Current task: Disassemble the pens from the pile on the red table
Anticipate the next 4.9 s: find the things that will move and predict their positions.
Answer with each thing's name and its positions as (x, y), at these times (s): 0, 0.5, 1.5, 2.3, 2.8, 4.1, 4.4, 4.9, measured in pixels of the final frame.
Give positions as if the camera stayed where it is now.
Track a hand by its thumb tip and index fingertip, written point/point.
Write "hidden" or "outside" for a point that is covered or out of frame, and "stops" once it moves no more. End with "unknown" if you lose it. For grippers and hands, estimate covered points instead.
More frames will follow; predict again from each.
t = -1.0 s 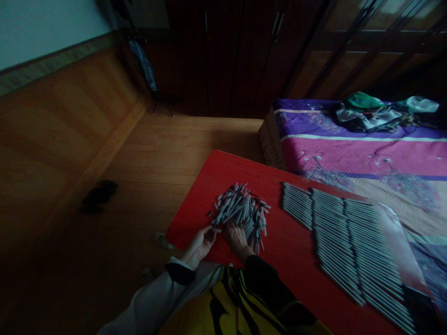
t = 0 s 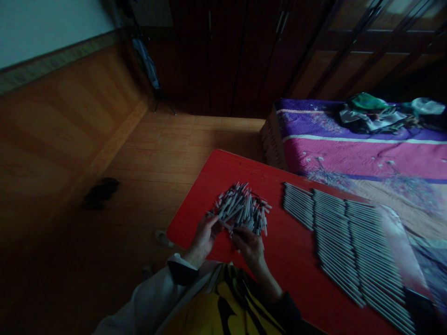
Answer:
grey pen: (222, 221) (221, 221) (223, 224) (223, 224) (224, 225) (222, 228) (221, 230) (222, 233)
left hand: (219, 217)/(216, 214) (220, 216)/(214, 212) (223, 218)/(218, 213) (223, 218)/(217, 214) (224, 219)/(219, 213) (222, 223)/(217, 219) (220, 225)/(215, 222) (221, 226)/(216, 223)
right hand: (233, 234)/(232, 231) (235, 236)/(231, 234) (238, 234)/(234, 244) (238, 236)/(235, 241) (238, 236)/(236, 242) (233, 239)/(233, 244) (232, 242)/(231, 243) (231, 242)/(231, 251)

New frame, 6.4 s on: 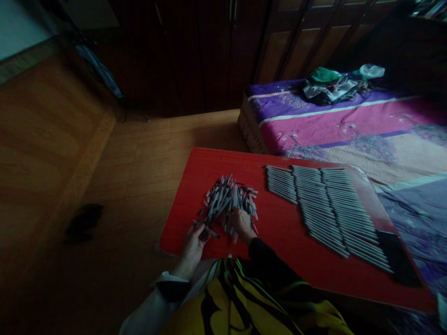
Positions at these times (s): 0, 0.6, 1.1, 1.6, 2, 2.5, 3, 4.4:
grey pen: (207, 230) (207, 228) (199, 226) (203, 225) (209, 224) (232, 220) (233, 223) hidden
left hand: (205, 226)/(201, 223) (205, 224)/(202, 222) (195, 223)/(192, 221) (200, 222)/(198, 219) (206, 219)/(204, 219) (225, 232)/(228, 223) (226, 233)/(231, 226) (238, 269)/(240, 267)
right hand: (230, 212)/(232, 214) (231, 211)/(234, 214) (224, 224)/(223, 216) (224, 223)/(225, 218) (234, 226)/(233, 225) (245, 222)/(245, 220) (243, 224)/(244, 222) (249, 268)/(249, 279)

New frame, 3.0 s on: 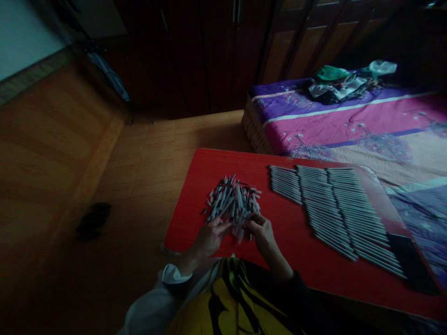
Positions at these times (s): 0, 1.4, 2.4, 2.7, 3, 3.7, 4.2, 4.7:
grey pen: (236, 221) hidden (295, 204) (294, 205) (288, 200) stops
grey pen: hidden hidden hidden hidden hidden (233, 206) (228, 216) (223, 218)
left hand: (228, 232)/(234, 225) (240, 267)/(242, 266) (233, 245)/(234, 231) (231, 238)/(232, 228) (228, 219)/(230, 215) (234, 216)/(234, 211) (228, 228)/(229, 228) (220, 217)/(220, 217)
right hand: (246, 223)/(246, 221) (251, 266)/(252, 277) (295, 208)/(292, 207) (290, 208)/(287, 206) (254, 228)/(253, 232) (254, 226)/(252, 230) (247, 203)/(249, 202) (247, 204)/(246, 207)

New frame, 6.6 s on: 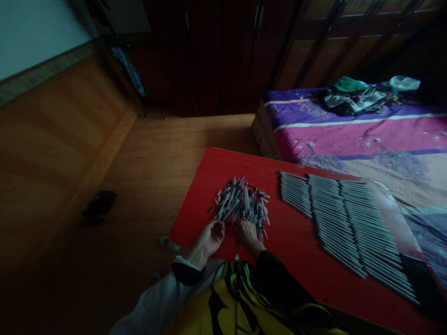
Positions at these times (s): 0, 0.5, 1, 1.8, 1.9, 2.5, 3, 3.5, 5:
grey pen: (219, 222) (223, 222) (236, 222) (238, 223) (238, 223) (238, 223) (239, 222) (233, 227) (224, 222)
left hand: (218, 222)/(218, 220) (222, 221)/(222, 221) (234, 218)/(234, 218) (236, 218)/(237, 217) (236, 218)/(237, 217) (238, 219)/(237, 215) (240, 219)/(239, 215) (236, 224)/(235, 222) unknown
right hand: (238, 225)/(236, 227) (240, 225)/(239, 225) (249, 231)/(246, 229) (247, 230)/(243, 227) (247, 229)/(243, 227) (248, 229)/(244, 227) (249, 229)/(245, 227) (240, 233)/(240, 233) (236, 232)/(234, 227)

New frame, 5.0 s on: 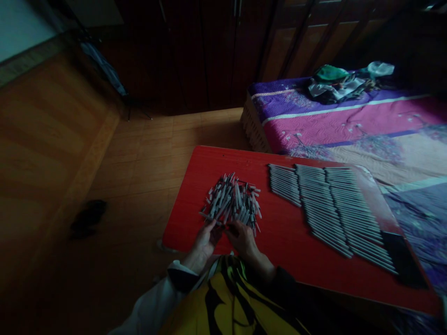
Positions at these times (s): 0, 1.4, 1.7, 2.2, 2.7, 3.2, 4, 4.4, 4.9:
grey pen: (215, 221) (214, 218) (217, 220) (217, 222) (218, 223) (221, 225) (232, 224) (234, 224) (242, 227)
right hand: (227, 230)/(225, 225) (230, 222)/(228, 229) (230, 224)/(228, 231) (228, 229)/(229, 230) (228, 227)/(230, 233) (229, 231)/(230, 234) (238, 229)/(232, 243) (256, 220)/(258, 214) (259, 221)/(257, 221)

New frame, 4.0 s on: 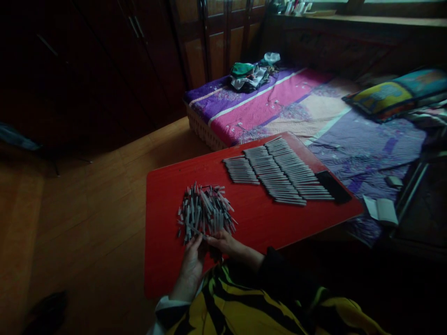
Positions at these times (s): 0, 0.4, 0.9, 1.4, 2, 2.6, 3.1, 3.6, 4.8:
grey pen: (200, 235) (204, 234) (212, 232) (226, 225) (241, 237) (260, 214) (255, 186) (250, 184) (250, 186)
left hand: (204, 234)/(203, 234) (205, 234)/(203, 231) (217, 234)/(216, 230) (215, 233)/(219, 226) (229, 241)/(234, 239) (244, 216)/(248, 215) (247, 190)/(247, 190) (245, 185)/(245, 183) (219, 224)/(218, 223)
right hand: (207, 237)/(209, 253) (227, 216)/(227, 210) (230, 216)/(229, 216) (239, 219)/(236, 218) (253, 238)/(250, 241) (280, 225)/(278, 215) (301, 260)/(295, 253) (296, 257)/(289, 249) (232, 213)/(233, 216)

